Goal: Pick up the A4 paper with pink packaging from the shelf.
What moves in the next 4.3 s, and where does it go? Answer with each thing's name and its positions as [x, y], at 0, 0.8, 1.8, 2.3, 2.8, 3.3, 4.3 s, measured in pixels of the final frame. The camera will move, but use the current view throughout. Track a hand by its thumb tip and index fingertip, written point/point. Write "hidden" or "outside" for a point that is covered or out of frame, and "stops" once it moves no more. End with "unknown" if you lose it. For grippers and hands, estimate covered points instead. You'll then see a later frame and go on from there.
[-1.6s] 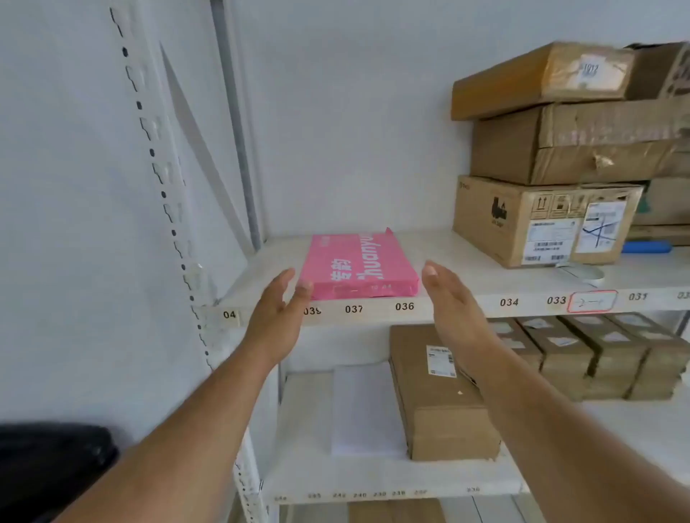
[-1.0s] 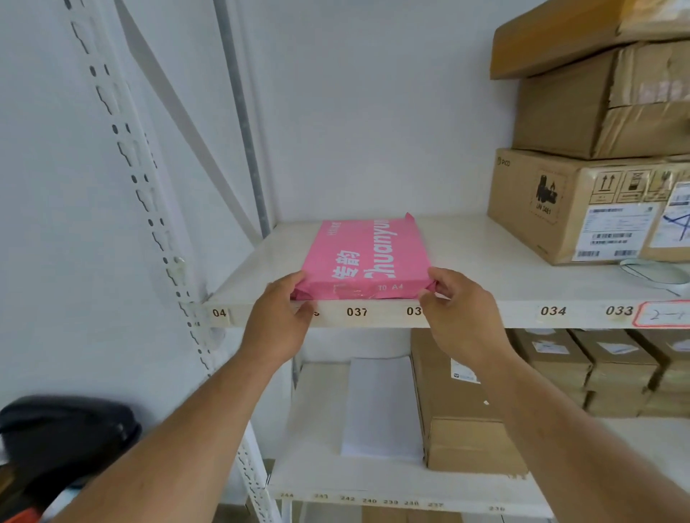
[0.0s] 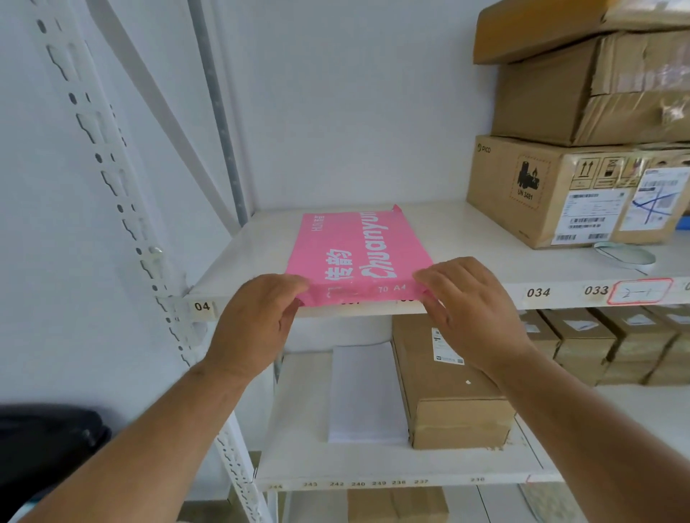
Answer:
left hand: [294, 300]/[300, 288] [298, 297]/[302, 289] [304, 269]/[300, 274] [313, 286]/[314, 267] [319, 293]/[326, 255] [347, 293]/[350, 273] [355, 286]/[332, 277]
right hand: [432, 293]/[425, 277] [429, 288]/[424, 284] [432, 268]/[429, 264] [377, 300]/[379, 283] [380, 316]/[395, 329] [415, 304]/[428, 313] [360, 307]/[358, 298]

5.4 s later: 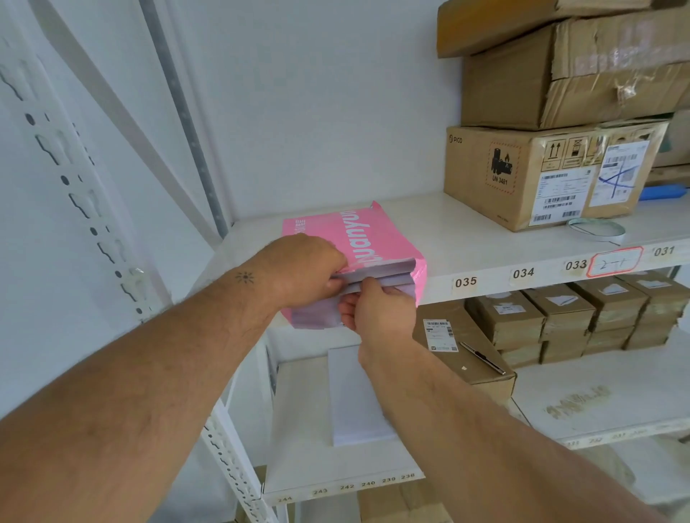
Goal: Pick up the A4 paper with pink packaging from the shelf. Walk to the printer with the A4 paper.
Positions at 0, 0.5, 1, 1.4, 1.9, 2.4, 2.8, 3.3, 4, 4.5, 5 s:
pink A4 paper package: [359, 246] [358, 246] [355, 245] [336, 232] [336, 232] [336, 232] [336, 232] [336, 232] hidden hidden hidden
stack of white A4 sheets: [379, 283] [370, 306] [378, 351] [390, 484] [353, 465] [436, 394] [635, 450] hidden hidden hidden hidden
left hand: [346, 276]/[325, 279] [348, 281]/[340, 275] [352, 285]/[350, 271] [268, 267]/[274, 268] [284, 376]/[291, 318] [354, 385]/[350, 328] [546, 443]/[517, 394] unknown
right hand: [362, 290]/[352, 295] [379, 296]/[365, 300] [416, 377]/[389, 376] [482, 519]/outside outside/[469, 493] [524, 432]/[518, 403] outside unknown

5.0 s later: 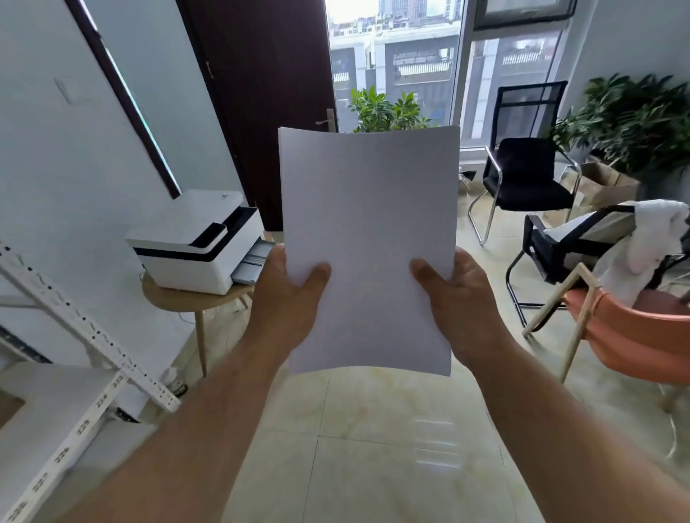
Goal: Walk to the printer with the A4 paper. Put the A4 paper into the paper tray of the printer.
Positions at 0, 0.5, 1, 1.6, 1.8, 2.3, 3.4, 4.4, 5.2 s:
stack of white A4 sheets: [369, 250] [345, 188] [341, 161] [303, 152] [279, 157] [247, 164] [204, 206] stops
left hand: [323, 262]/[309, 254] [316, 196]/[306, 193] [319, 167]/[311, 166] [289, 162]/[280, 159] [267, 167]/[261, 163] [237, 173]/[228, 173] [190, 213]/[182, 213] [207, 234]/[206, 231] [205, 224]/[201, 230]
right hand: [416, 260]/[418, 252] [377, 191]/[377, 188] [365, 163]/[362, 159] [319, 147]/[318, 144] [294, 151]/[293, 151] [259, 158]/[258, 158] [206, 193]/[204, 195] [241, 198]/[244, 197] [235, 205]/[232, 205]

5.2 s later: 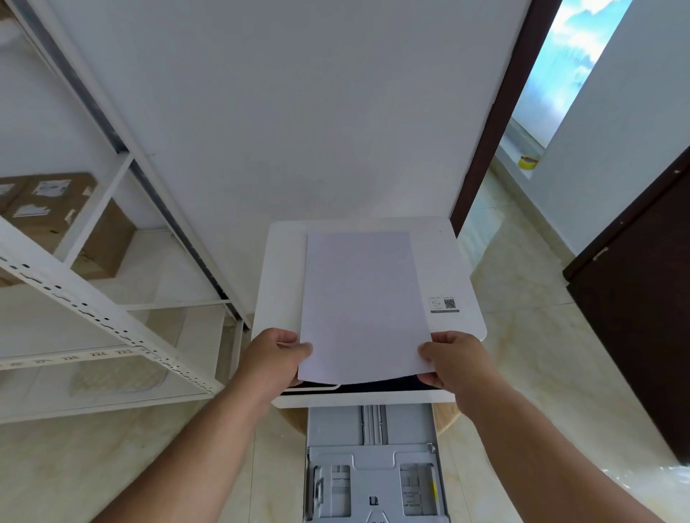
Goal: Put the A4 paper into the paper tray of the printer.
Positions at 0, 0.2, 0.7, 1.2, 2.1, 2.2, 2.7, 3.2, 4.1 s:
stack of white A4 sheets: [362, 304] [362, 310] [367, 253] [369, 245] [370, 250] [369, 251] [382, 317] [383, 486] outside
left hand: [309, 344]/[301, 340] [320, 310]/[323, 314] [324, 276]/[326, 249] [336, 262]/[331, 245] [339, 260]/[330, 239] [341, 273]/[333, 253] [351, 363]/[345, 333] outside/[350, 502] outside
right hand: [423, 352]/[420, 345] [428, 360]/[420, 353] [409, 278]/[408, 263] [401, 272]/[411, 248] [394, 264]/[406, 249] [388, 280]/[400, 265] [422, 388]/[416, 359] outside/[436, 514] outside

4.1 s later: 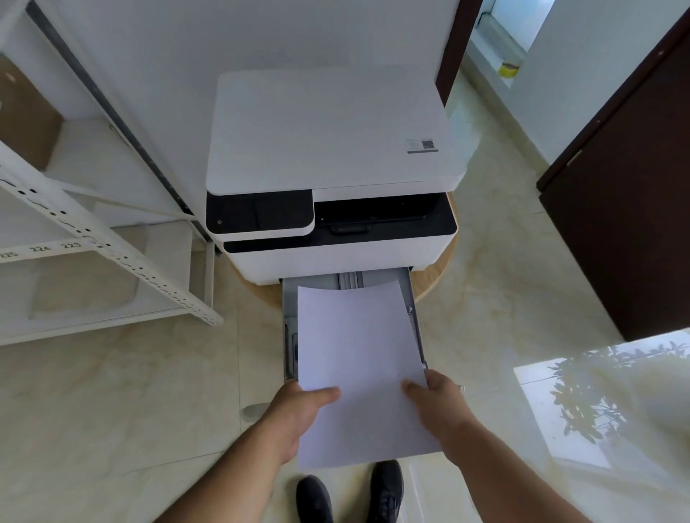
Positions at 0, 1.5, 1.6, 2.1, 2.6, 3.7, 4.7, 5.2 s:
stack of white A4 sheets: [359, 369] [358, 356] [357, 355] [358, 344] [356, 338] [356, 334] stops
left hand: [343, 394]/[335, 387] [334, 411]/[335, 419] [334, 411]/[335, 418] [323, 421]/[326, 416] [315, 418]/[318, 404] [314, 400]/[313, 392] [314, 390]/[311, 383] [310, 395]/[306, 391]
right hand: [409, 386]/[400, 387] [427, 414]/[414, 399] [425, 412]/[413, 398] [427, 407]/[417, 393] [422, 396]/[421, 388] [420, 389]/[416, 371] [416, 378]/[414, 365] [415, 383]/[415, 373]

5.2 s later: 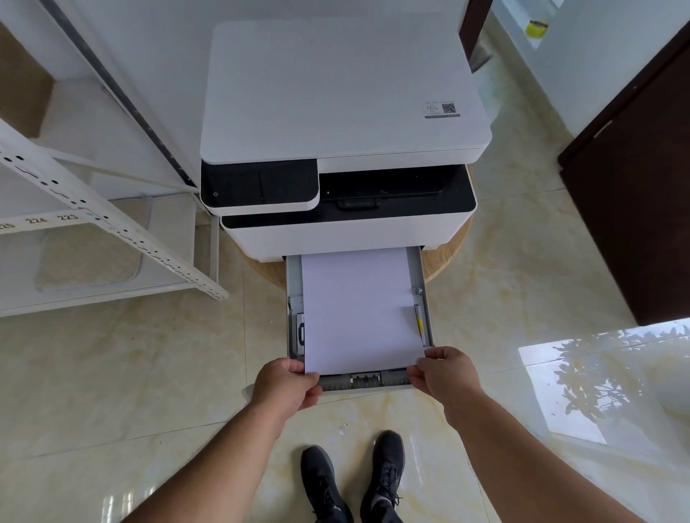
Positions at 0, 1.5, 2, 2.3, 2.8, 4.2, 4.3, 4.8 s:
left hand: [314, 376]/[309, 371] [332, 407]/[344, 388] [320, 391]/[336, 370] [331, 408]/[337, 376] [306, 324]/[297, 332] [310, 338]/[296, 327] [313, 356]/[289, 332] [305, 398]/[287, 355]
right hand: [423, 366]/[423, 357] [400, 423]/[382, 410] [401, 419]/[383, 402] [390, 424]/[377, 395] [424, 323]/[424, 331] [423, 329]/[425, 337] [423, 338]/[435, 324] [426, 385]/[441, 339]

